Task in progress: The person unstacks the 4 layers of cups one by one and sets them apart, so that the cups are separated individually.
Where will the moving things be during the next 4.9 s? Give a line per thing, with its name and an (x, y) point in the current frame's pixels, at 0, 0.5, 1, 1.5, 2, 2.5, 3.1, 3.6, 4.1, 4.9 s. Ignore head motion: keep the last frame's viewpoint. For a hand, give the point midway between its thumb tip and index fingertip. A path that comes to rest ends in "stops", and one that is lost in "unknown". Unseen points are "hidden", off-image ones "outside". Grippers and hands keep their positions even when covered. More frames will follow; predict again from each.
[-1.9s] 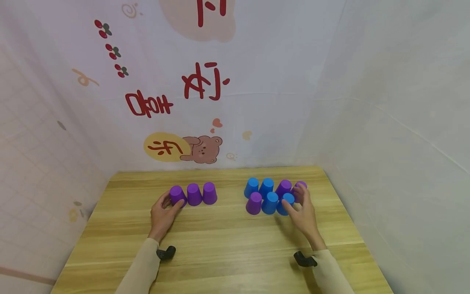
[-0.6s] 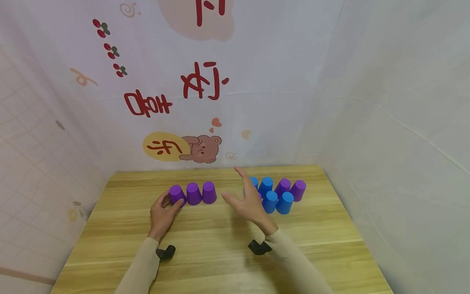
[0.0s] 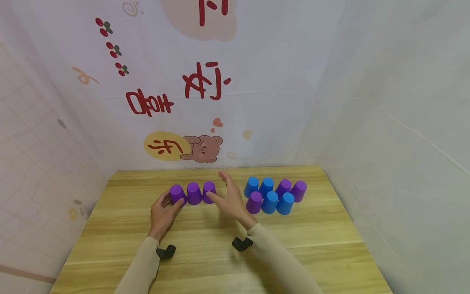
purple cup: (209, 192) (209, 192) (209, 192) (209, 193) (215, 190) (231, 186) (262, 183) (289, 185) (306, 189) (306, 203)
right hand: (212, 182) (209, 185) (206, 187) (207, 188) (212, 186) (229, 181) (263, 180) (291, 181) (308, 186) (309, 198)

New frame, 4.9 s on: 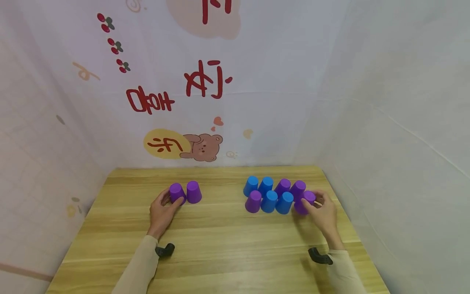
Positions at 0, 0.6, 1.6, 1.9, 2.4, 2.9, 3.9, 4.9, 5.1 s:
right hand: (308, 197) (305, 200) (304, 201) (304, 199) (309, 187) (284, 176) (217, 183) (191, 186) (190, 185)

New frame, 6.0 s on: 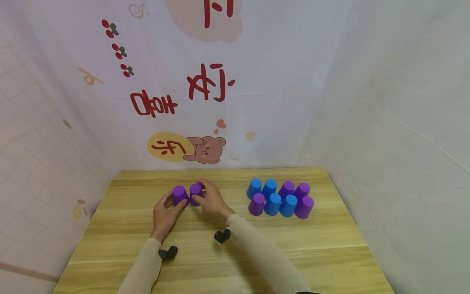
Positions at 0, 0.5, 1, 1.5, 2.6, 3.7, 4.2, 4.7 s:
purple cup: (196, 194) (197, 195) (206, 192) (219, 192) (273, 199) (315, 214) (311, 221) (310, 223)
right hand: (193, 189) (194, 190) (203, 188) (218, 188) (276, 197) (319, 211) (316, 217) (314, 220)

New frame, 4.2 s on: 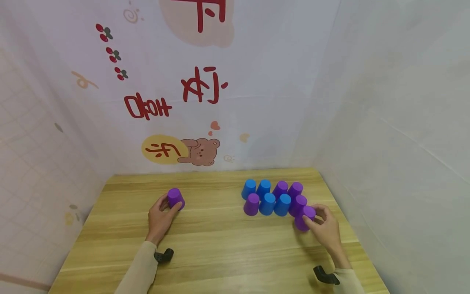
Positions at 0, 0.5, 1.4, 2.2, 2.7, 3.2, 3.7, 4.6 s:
purple cup: (176, 198) (176, 198) (179, 197) (219, 200) (258, 215) (278, 221) (284, 221) (288, 220)
left hand: (173, 199) (173, 199) (176, 196) (217, 200) (258, 215) (281, 222) (287, 222) (289, 221)

